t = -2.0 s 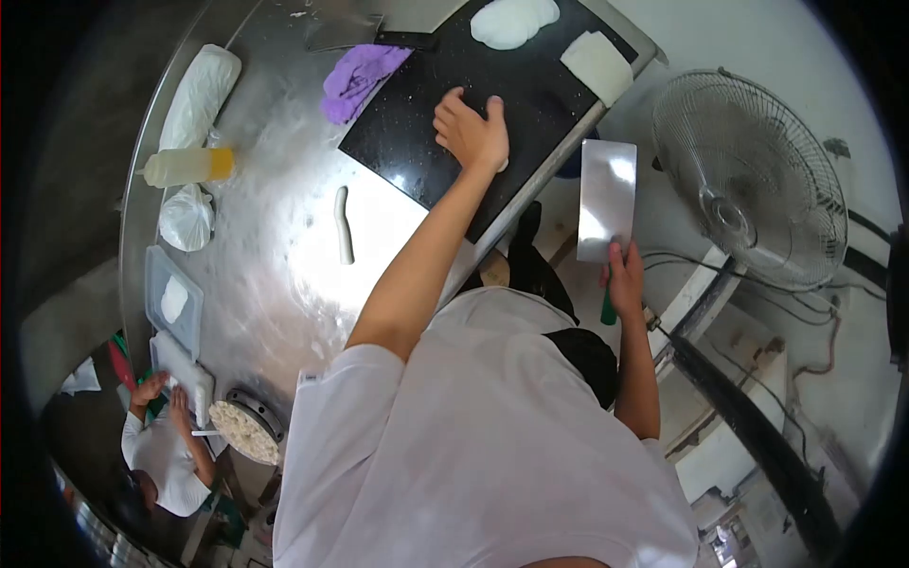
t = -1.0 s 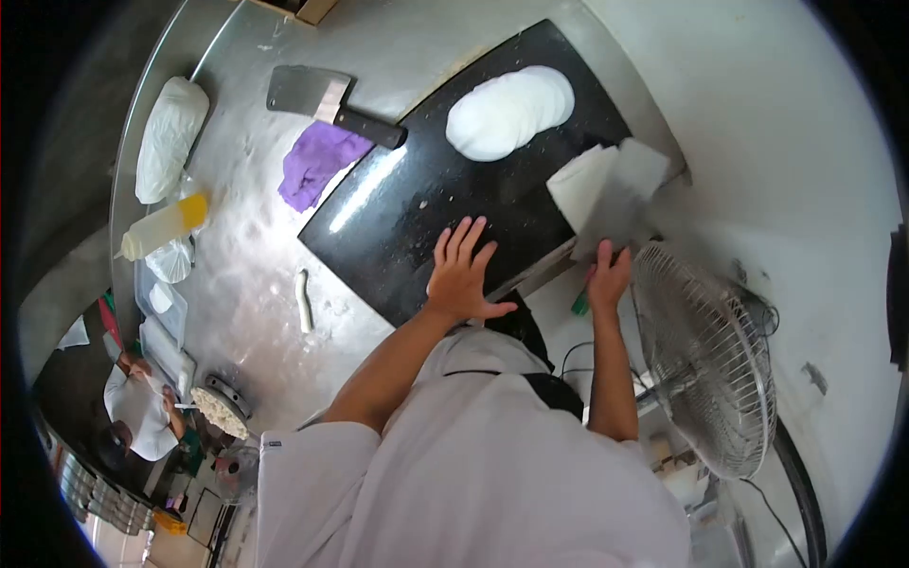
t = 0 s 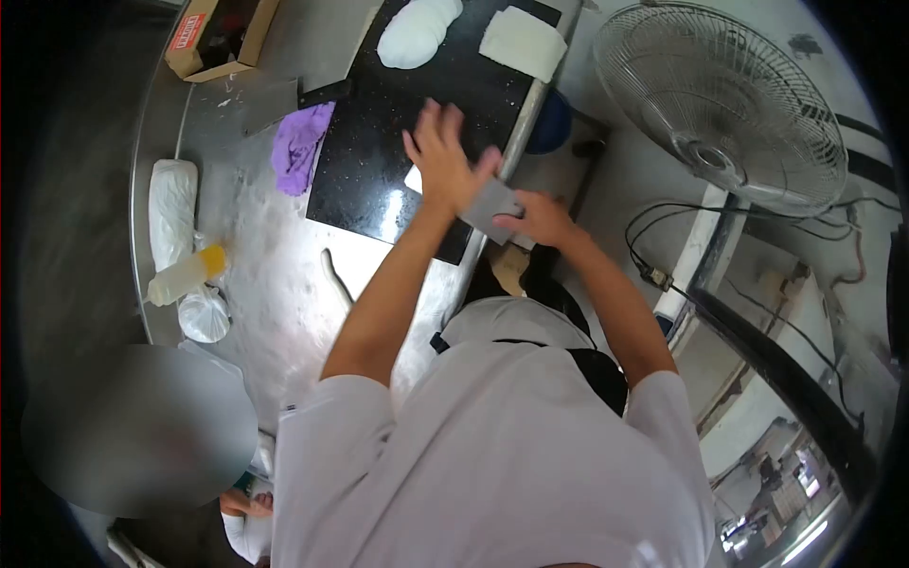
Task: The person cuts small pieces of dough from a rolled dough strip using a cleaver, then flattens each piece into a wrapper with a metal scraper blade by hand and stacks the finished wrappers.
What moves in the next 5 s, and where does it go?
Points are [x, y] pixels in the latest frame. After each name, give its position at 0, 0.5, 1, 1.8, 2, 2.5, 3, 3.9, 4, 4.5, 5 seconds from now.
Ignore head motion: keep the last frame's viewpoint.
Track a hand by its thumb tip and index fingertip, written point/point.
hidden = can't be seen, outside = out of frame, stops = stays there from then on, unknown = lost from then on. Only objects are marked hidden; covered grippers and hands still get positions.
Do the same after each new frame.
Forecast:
green-handled steel cleaver: [486, 206] [463, 138] [463, 141] [480, 148] [472, 169] [473, 166] [487, 159] [490, 135] [490, 119] [481, 138] [509, 114]
left hand: [495, 152]/[451, 108] [495, 143]/[472, 79] [495, 151]/[488, 84] [518, 153]/[516, 87] [503, 174]/[506, 105] [506, 174]/[497, 102] [519, 163]/[502, 91] [525, 136]/[518, 74] [526, 117]/[513, 54] [507, 155]/[531, 95] [467, 155]/[510, 127]
right hand: [499, 215]/[510, 206] [487, 173]/[505, 141] [483, 192]/[503, 155] [500, 195]/[518, 153] [492, 218]/[509, 177] [497, 219]/[510, 171] [513, 199]/[524, 155] [517, 176]/[521, 134] [513, 161]/[523, 120] [490, 189]/[514, 150] [509, 156]/[524, 138]

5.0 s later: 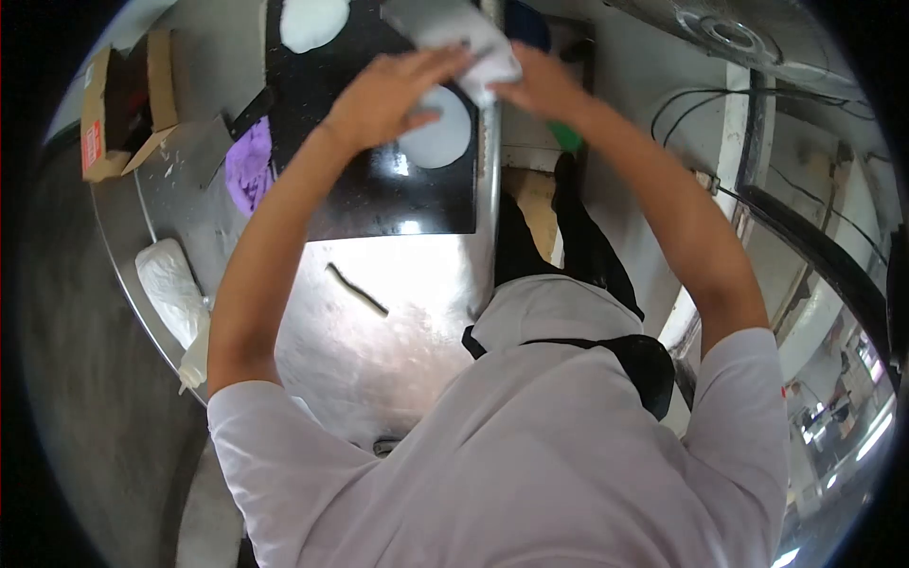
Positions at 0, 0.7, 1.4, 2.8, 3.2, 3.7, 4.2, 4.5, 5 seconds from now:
green-handled steel cleaver: [466, 43] [529, 220] [464, 113] [472, 27] [457, 80] [425, 138] [386, 243] [383, 295] [381, 291]
stack of round white wrappers: [314, 21] [314, 21] [314, 21] outside [237, 120] [288, 420] stops
white dough piece: [436, 129] [407, 153] [274, 1] hidden hidden hidden hidden hidden hidden
left hand: [432, 109]/[468, 57] [406, 133]/[404, 122] [272, 13]/[274, 16] outside [182, 239]/[170, 232] [304, 470]/[307, 477] [383, 327]/[366, 324] [381, 325]/[369, 326] [351, 340]/[352, 339]
right hand: [486, 90]/[495, 63] [564, 260]/[568, 228] [516, 124]/[515, 110] [530, 51]/[528, 42] [498, 105]/[505, 96] [468, 161]/[472, 145] [433, 244]/[419, 219] [414, 281]/[394, 266] [421, 289]/[411, 265]

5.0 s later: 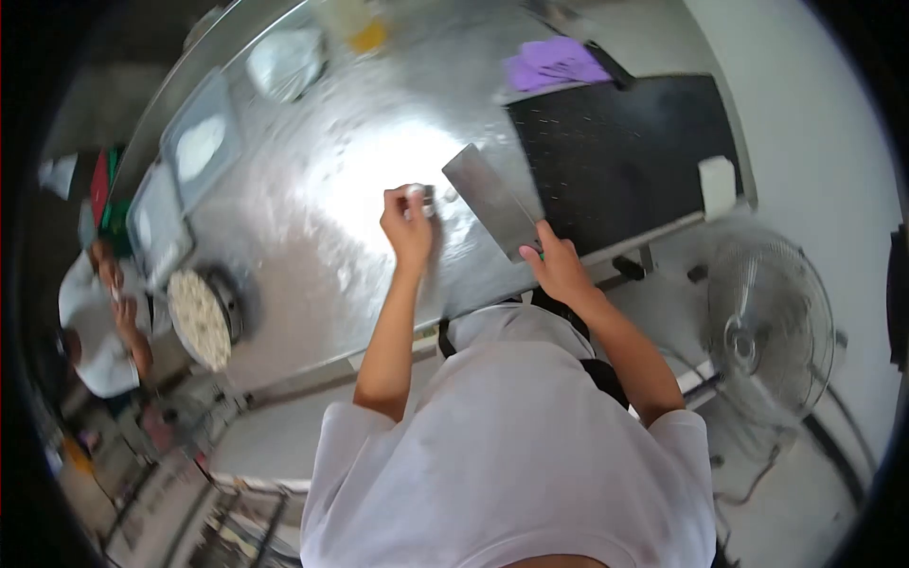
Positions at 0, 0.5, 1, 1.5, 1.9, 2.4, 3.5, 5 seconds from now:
green-handled steel cleaver: [497, 209] [694, 275] [708, 207] [721, 221] [668, 280] [641, 215] [655, 199] [654, 217]
white dough piece: [416, 197] [626, 219] stops
left hand: [416, 190]/[414, 190] [625, 215]/[638, 193] [665, 231]/[665, 179] [679, 238]/[674, 190] [680, 176]/[671, 138] [659, 225]/[682, 179] [665, 219]/[707, 191] [666, 235]/[694, 189]
right hand: [527, 246]/[538, 230] [677, 305]/[680, 301] [707, 226]/[698, 235] [719, 232]/[706, 250] [656, 302]/[654, 311] [631, 252]/[656, 241] [638, 235]/[663, 224] [647, 255]/[666, 235]

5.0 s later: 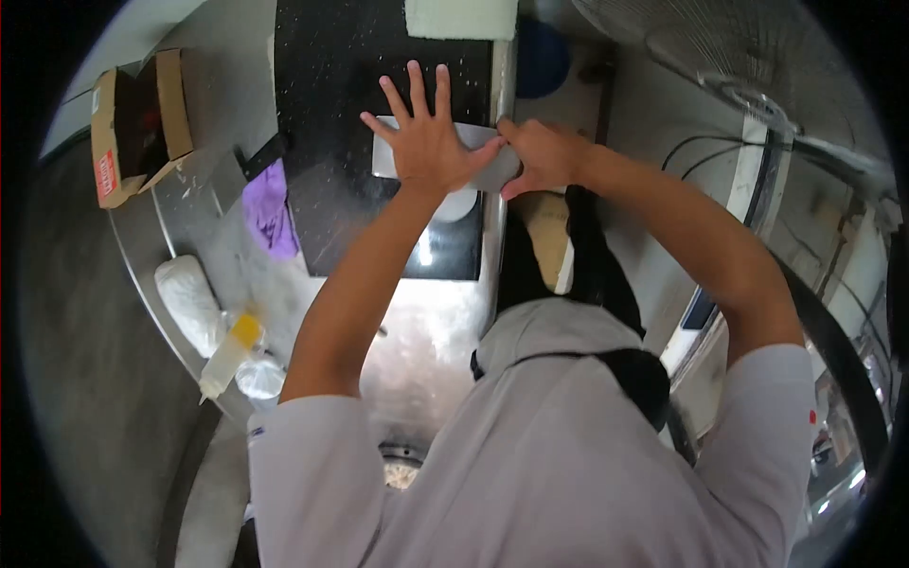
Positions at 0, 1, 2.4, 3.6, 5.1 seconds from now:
green-handled steel cleaver: [462, 156] [436, 104] [465, 151] [445, 251] outside
left hand: [501, 136]/[440, 66] [459, 91]/[418, 10] [281, 108]/[268, 106] [352, 329]/[355, 327] [503, 170]/[434, 132]
right hand: [511, 186]/[504, 131] [469, 127]/[464, 80] [518, 171]/[506, 142] [485, 292]/[491, 264] [503, 37]/[524, 47]

